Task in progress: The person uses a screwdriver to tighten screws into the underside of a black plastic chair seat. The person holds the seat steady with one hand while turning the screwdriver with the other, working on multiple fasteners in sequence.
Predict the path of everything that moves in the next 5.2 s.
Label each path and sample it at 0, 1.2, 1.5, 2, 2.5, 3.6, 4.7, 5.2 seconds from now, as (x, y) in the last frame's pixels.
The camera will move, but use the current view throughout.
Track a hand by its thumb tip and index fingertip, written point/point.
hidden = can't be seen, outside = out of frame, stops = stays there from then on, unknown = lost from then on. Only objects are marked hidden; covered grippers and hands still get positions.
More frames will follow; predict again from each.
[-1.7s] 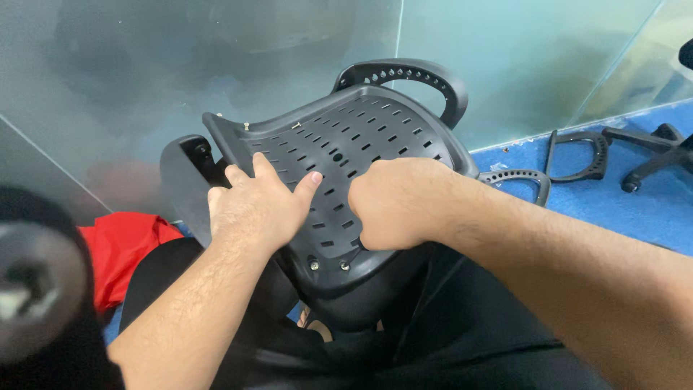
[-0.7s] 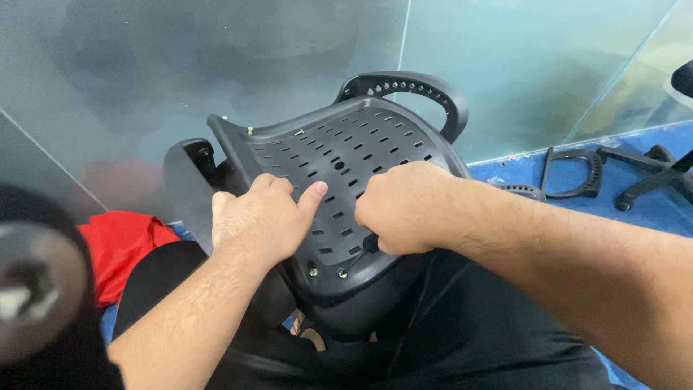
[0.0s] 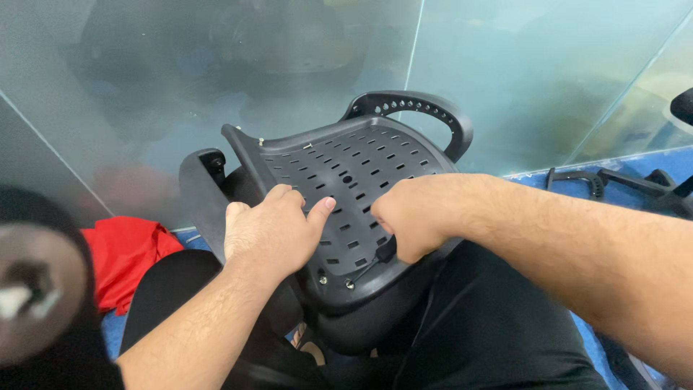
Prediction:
black-handled screwdriver: (384, 252) (379, 252) (382, 258) (386, 257) (385, 253) (359, 242) (347, 216) (348, 215)
left hand: (327, 200)/(294, 212) (327, 201)/(296, 210) (328, 202)/(298, 210) (329, 206)/(298, 214) (327, 201)/(299, 211) (313, 222)/(297, 212) (366, 232)/(348, 227) (371, 237)/(357, 215)
right hand: (406, 249)/(403, 238) (397, 244)/(393, 241) (394, 245)/(396, 245) (399, 242)/(424, 255) (404, 249)/(399, 238) (368, 225)/(370, 220) (351, 211)/(381, 203) (356, 212)/(384, 208)

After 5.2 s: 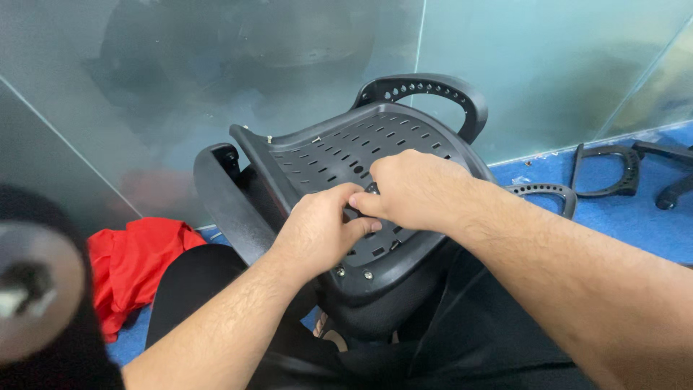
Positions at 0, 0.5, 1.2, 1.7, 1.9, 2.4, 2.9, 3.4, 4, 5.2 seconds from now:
black-handled screwdriver: (355, 207) (356, 207) (363, 206) (363, 207) (353, 213) (364, 204) (366, 208) (366, 206) (366, 208) (363, 219)
left hand: (379, 228)/(364, 207) (375, 224)/(362, 198) (378, 223)/(362, 189) (377, 234)/(363, 204) (377, 234)/(365, 206) (377, 222)/(366, 191) (368, 224)/(367, 189) (370, 226)/(365, 190) (381, 237)/(371, 187) (379, 238)/(365, 188)
right hand: (363, 203)/(391, 198) (364, 209)/(390, 207) (373, 221)/(381, 198) (362, 218)/(385, 202) (358, 211)/(390, 210) (364, 213)/(390, 201) (360, 222)/(385, 200) (367, 217)/(379, 195) (367, 212)/(385, 202) (361, 206)/(388, 210)

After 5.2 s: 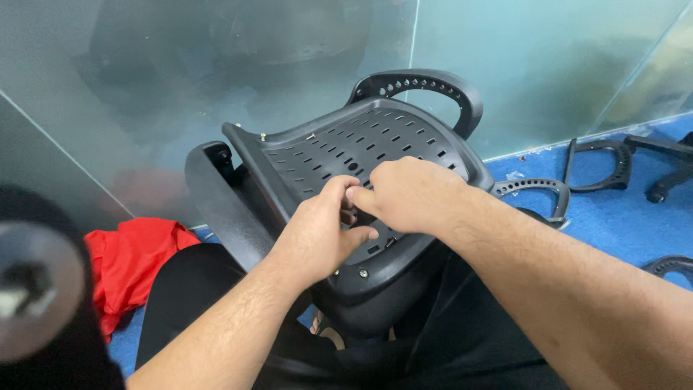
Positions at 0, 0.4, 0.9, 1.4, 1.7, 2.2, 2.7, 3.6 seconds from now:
black-handled screwdriver: (356, 214) (360, 202) (357, 202) (355, 201) (349, 210) (363, 216) (374, 205) (390, 173)
black plastic chair seat with armrests: (352, 182) (352, 182) (352, 182) (352, 182) (352, 182) (355, 183) (368, 176) (360, 174)
small silver screw: (336, 272) (337, 272) (337, 271) (338, 270) (338, 271) (353, 264) (353, 264) hidden
left hand: (372, 234)/(358, 183) (366, 229)/(357, 177) (369, 227)/(359, 176) (364, 226)/(359, 179) (365, 229)/(355, 190) (323, 213)/(312, 212) (343, 216)/(324, 225) (343, 189)/(330, 199)
right hand: (354, 201)/(382, 206) (356, 205)/(379, 199) (357, 210)/(377, 201) (359, 208)/(371, 187) (351, 207)/(374, 204) (368, 226)/(377, 207) (374, 213)/(389, 198) (388, 177)/(399, 164)

